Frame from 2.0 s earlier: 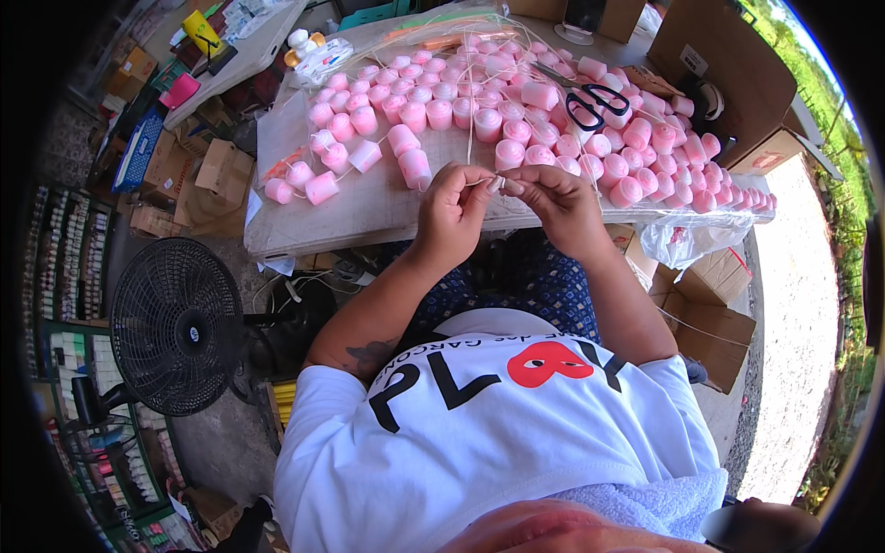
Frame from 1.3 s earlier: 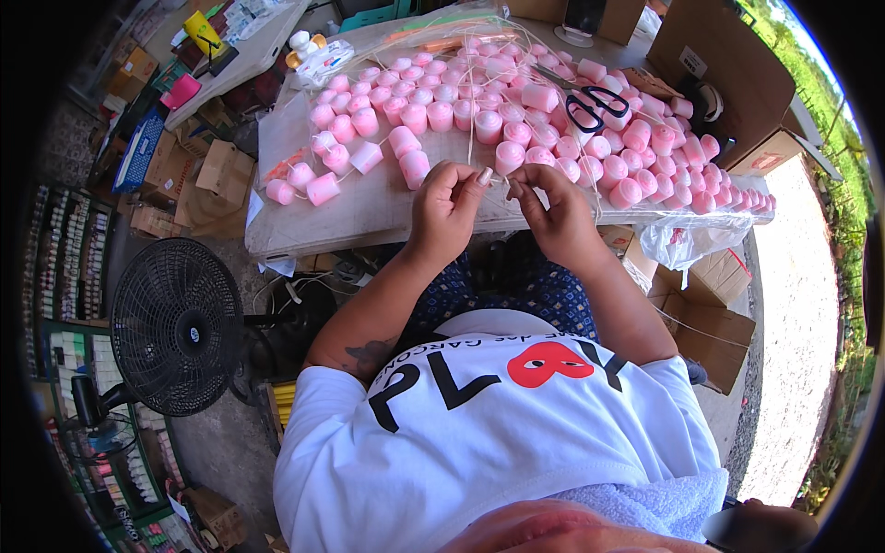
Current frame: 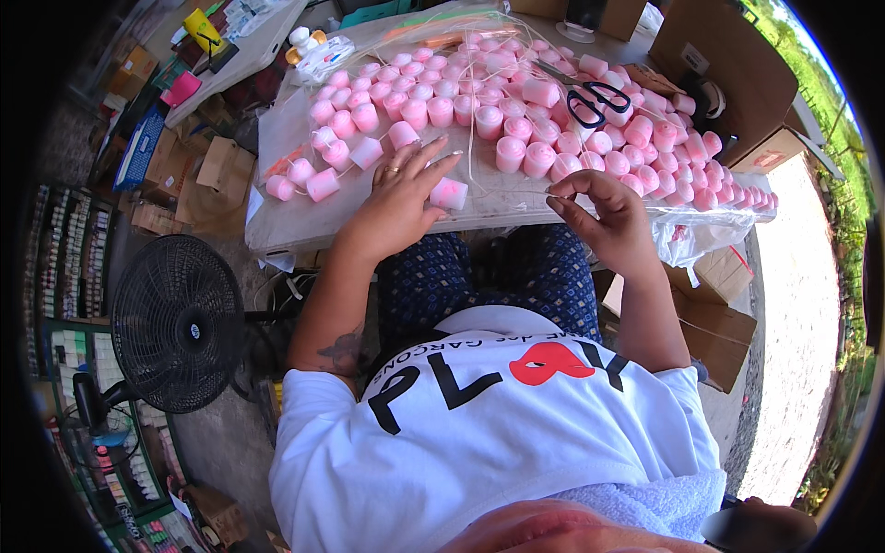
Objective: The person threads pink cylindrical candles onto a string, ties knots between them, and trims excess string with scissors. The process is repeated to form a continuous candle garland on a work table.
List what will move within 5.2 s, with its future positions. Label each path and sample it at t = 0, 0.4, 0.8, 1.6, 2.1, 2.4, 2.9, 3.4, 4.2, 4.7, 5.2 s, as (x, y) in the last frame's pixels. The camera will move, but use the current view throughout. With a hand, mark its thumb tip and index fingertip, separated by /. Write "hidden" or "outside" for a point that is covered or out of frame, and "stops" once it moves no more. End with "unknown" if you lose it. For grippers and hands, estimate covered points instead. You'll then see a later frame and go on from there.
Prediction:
scissors with dark blue handles: (584, 94) (584, 94) (584, 94) (584, 94) (584, 94) (584, 94) (588, 99) (585, 145) (662, 172) (654, 143) (469, 226)
pink candle with white base: (448, 194) (473, 177) (497, 194) (478, 182) (485, 192) (470, 181) (456, 178) (485, 178) (485, 178) (432, 149) (383, 141)
thin white string: (519, 192) (523, 191) hidden hidden (489, 163) (504, 203) (504, 203) hidden hidden (471, 195) (431, 164)
left hand: (438, 214)/(455, 161) (472, 199)/(473, 156) (496, 216)/(492, 167) (485, 204)/(472, 157) (489, 211)/(478, 172) (477, 199)/(468, 156) (472, 196)/(470, 158) (497, 196)/(492, 156) (501, 203)/(495, 158) (455, 167)/(442, 119) (361, 150)/(388, 111)
right hand: (556, 205)/(554, 194) (562, 185)/(555, 153) (467, 208)/(461, 174) (504, 192)/(492, 159) (491, 193)/(490, 171) (521, 145)/(519, 137) (592, 118)/(598, 92) (557, 191)/(559, 131) (598, 205)/(631, 124) (595, 189)/(613, 108) (487, 240)/(454, 244)

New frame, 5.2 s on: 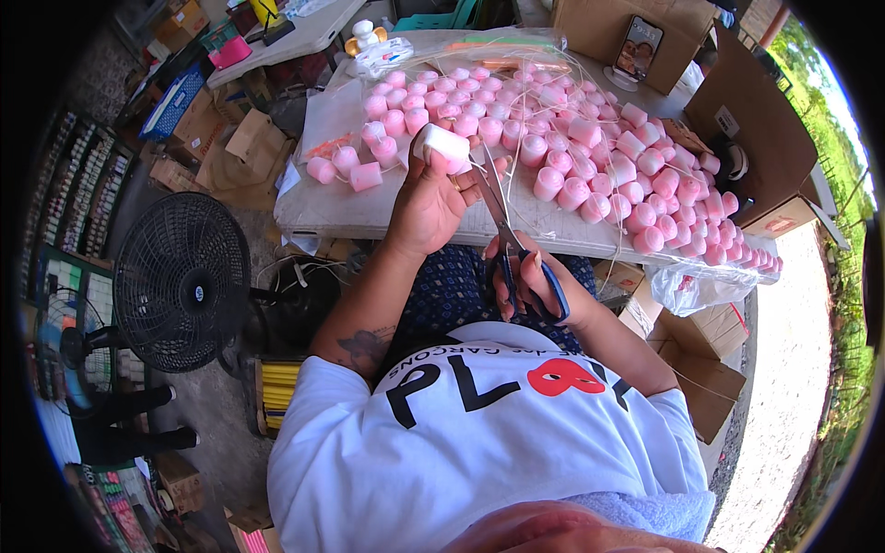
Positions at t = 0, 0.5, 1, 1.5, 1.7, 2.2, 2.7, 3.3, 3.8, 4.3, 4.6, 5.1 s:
scissors with dark blue handles: (509, 242) (593, 216) (628, 145) (625, 153) stops
pink candle with white base: (444, 147) (341, 171) (304, 189) (316, 192) stops
pink candle with white base: (466, 172) (466, 172) (466, 172) (466, 172) (466, 172) (485, 192) stops
thin white string: (498, 177) (506, 221) (506, 221) (506, 221) (503, 208) (541, 218) (562, 224) (564, 214) (557, 214) (547, 213) (542, 214) (538, 214)
left hand: (423, 150)/(450, 119) (362, 190)/(345, 149) (355, 192)/(336, 155) (475, 223)/(493, 196) (481, 218)/(488, 208) (487, 217)/(487, 212) (468, 203)/(470, 199) (484, 197)/(490, 192) (482, 197)/(489, 189) (481, 200)/(488, 194) (480, 201)/(487, 196) (459, 210)/(464, 200)
right hand: (525, 257)/(489, 257) (576, 248)/(590, 204) (639, 157)/(647, 144) (507, 236)/(512, 221) (516, 230)/(523, 218) (682, 233)/(690, 229) (598, 326)/(599, 320) (558, 344)/(559, 338) (563, 350)/(565, 346) (586, 301)/(587, 299) (575, 287)/(578, 285) (575, 276)/(581, 276)

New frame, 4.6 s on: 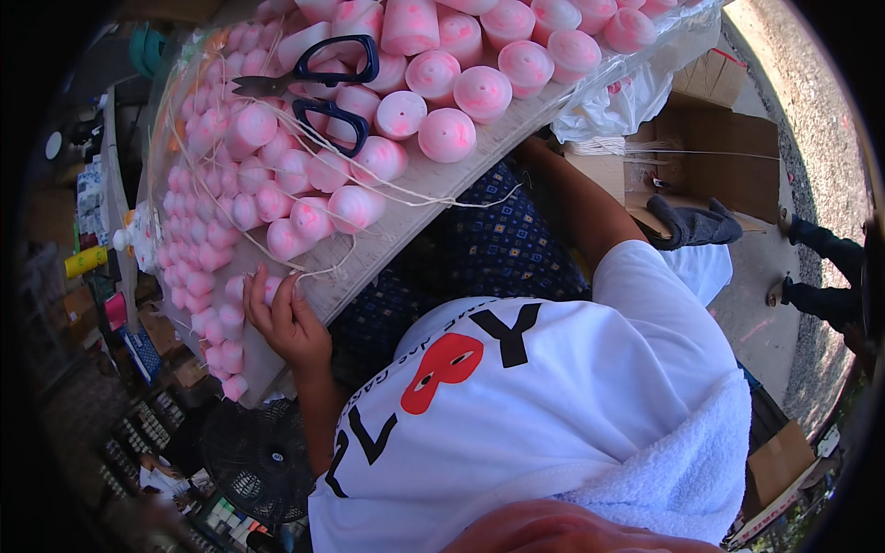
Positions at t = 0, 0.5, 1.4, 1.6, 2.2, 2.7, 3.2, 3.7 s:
pink cylindrical candle: hidden hidden hidden (590, 180) (379, 27) outside stops
pile of pink candles: (359, 111) (359, 111) (359, 111) (359, 111) (359, 111) (421, 25) (388, 9) (354, 22)
left hand: (292, 289)/(292, 273) (291, 314)/(286, 297) (308, 277)/(266, 272) (330, 271)/(279, 265) (504, 216)/(526, 181) (532, 141)/(547, 92) (486, 108)/(490, 68) (482, 82)/(480, 51)
right hand: (507, 148)/(510, 140) (502, 126)/(509, 118) (532, 178)/(531, 158) (591, 186)/(589, 145) outside (519, 45)/outside (484, 31)/outside (465, 8)/outside

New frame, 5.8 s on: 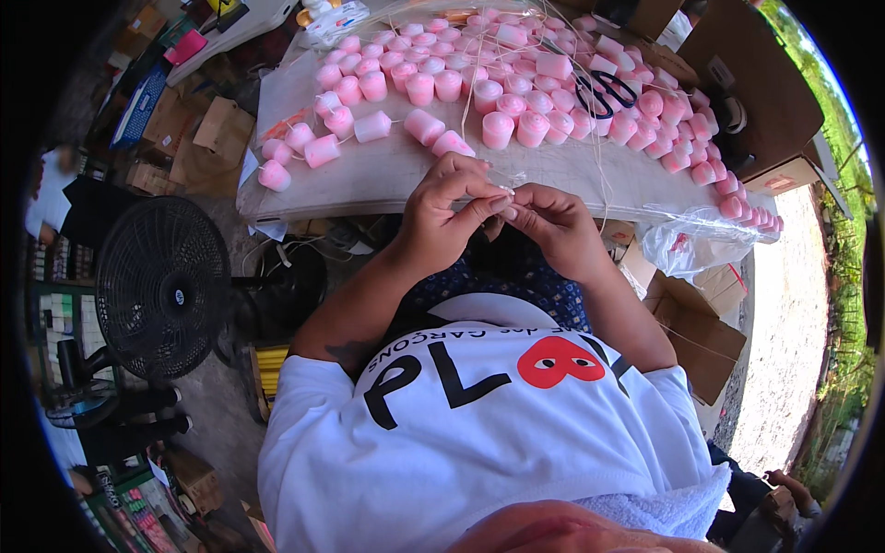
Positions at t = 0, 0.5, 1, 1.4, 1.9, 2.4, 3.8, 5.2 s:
thin white string: (506, 198) (518, 185) (516, 189) (517, 187) (501, 193) (490, 183) (501, 179) (501, 216)
left hand: (497, 201)/(496, 190) (512, 197)/(525, 181) (505, 189)/(509, 187) (501, 190)/(502, 185) (503, 173)/(504, 166) (488, 154)/(498, 158) (497, 170)/(488, 170) (478, 216)/(474, 211)
right hand: (503, 213)/(496, 207) (527, 200)/(526, 183) (523, 206)/(523, 192) (533, 199)/(532, 186) (507, 207)/(500, 199) (498, 187)/(494, 177) (512, 187)/(497, 182) (519, 230)/(517, 216)

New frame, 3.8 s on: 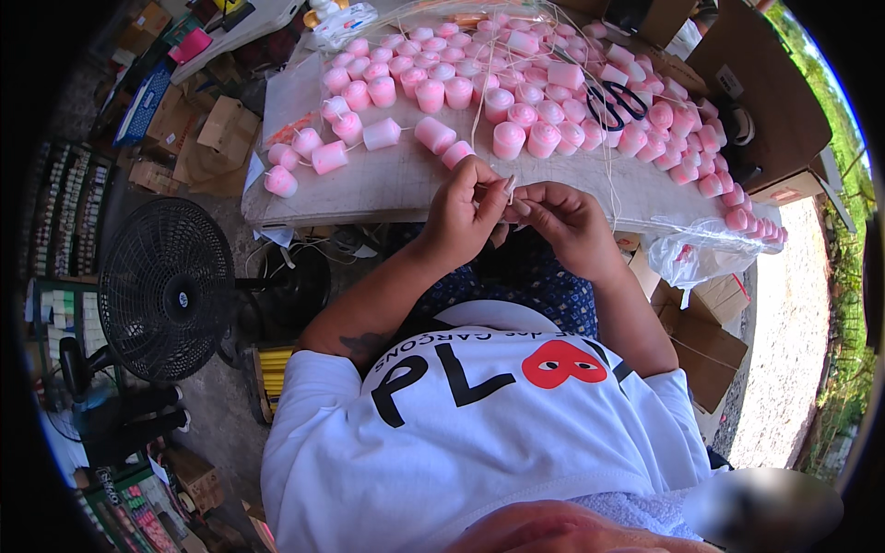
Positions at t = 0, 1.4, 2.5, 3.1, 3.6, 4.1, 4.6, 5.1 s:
scissors with dark blue handles: (607, 97) (607, 97) (593, 89) (681, 100) (719, 240) (652, 207) (695, 232) (611, 199)
pink candle with white base: (458, 155) (458, 155) (494, 171) (498, 173) (503, 177) (497, 177) (499, 174) (463, 137)
thin white string: (510, 194) (509, 230) (522, 192) hidden hidden hidden hidden (482, 186)
left hand: (507, 185)/(498, 185) (487, 232)/(483, 226) (510, 205)/(493, 138) (512, 199)/(500, 149) (514, 200)/(509, 149) (511, 201)/(505, 149) (510, 191)/(505, 143) (481, 159)/(468, 117)
right hand: (522, 204)/(507, 197) (529, 246)/(526, 233) (605, 99)/(611, 95) (686, 121)/(699, 104) (650, 242)/(670, 174) (581, 221)/(593, 175) (599, 218)/(609, 180) (556, 244)/(545, 202)

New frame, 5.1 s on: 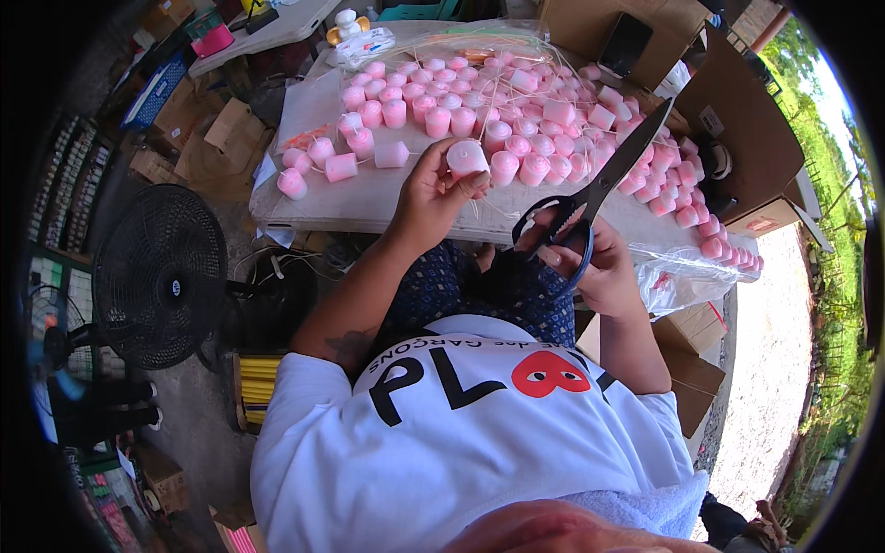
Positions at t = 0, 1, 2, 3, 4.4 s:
scissors with dark blue handles: (589, 205) (605, 179) (627, 132) stops
pink candle with white base: (467, 159) (337, 175) (304, 182) (304, 182) (305, 172)
pale pink-white candle: (391, 155) (391, 155) (391, 155) (411, 159) (419, 161)
thin white string: (477, 207) (471, 216) (468, 201) (508, 121) (516, 174)
left hand: (480, 180)/(472, 143) (354, 197)/(340, 159) (316, 187)/(300, 146) (338, 178)/(302, 144) (426, 205)/(426, 156)
right hand: (543, 255)/(535, 218) (607, 203)/(615, 189) (484, 240)/(469, 230) (589, 92)/(573, 94) (571, 163)/(556, 148)

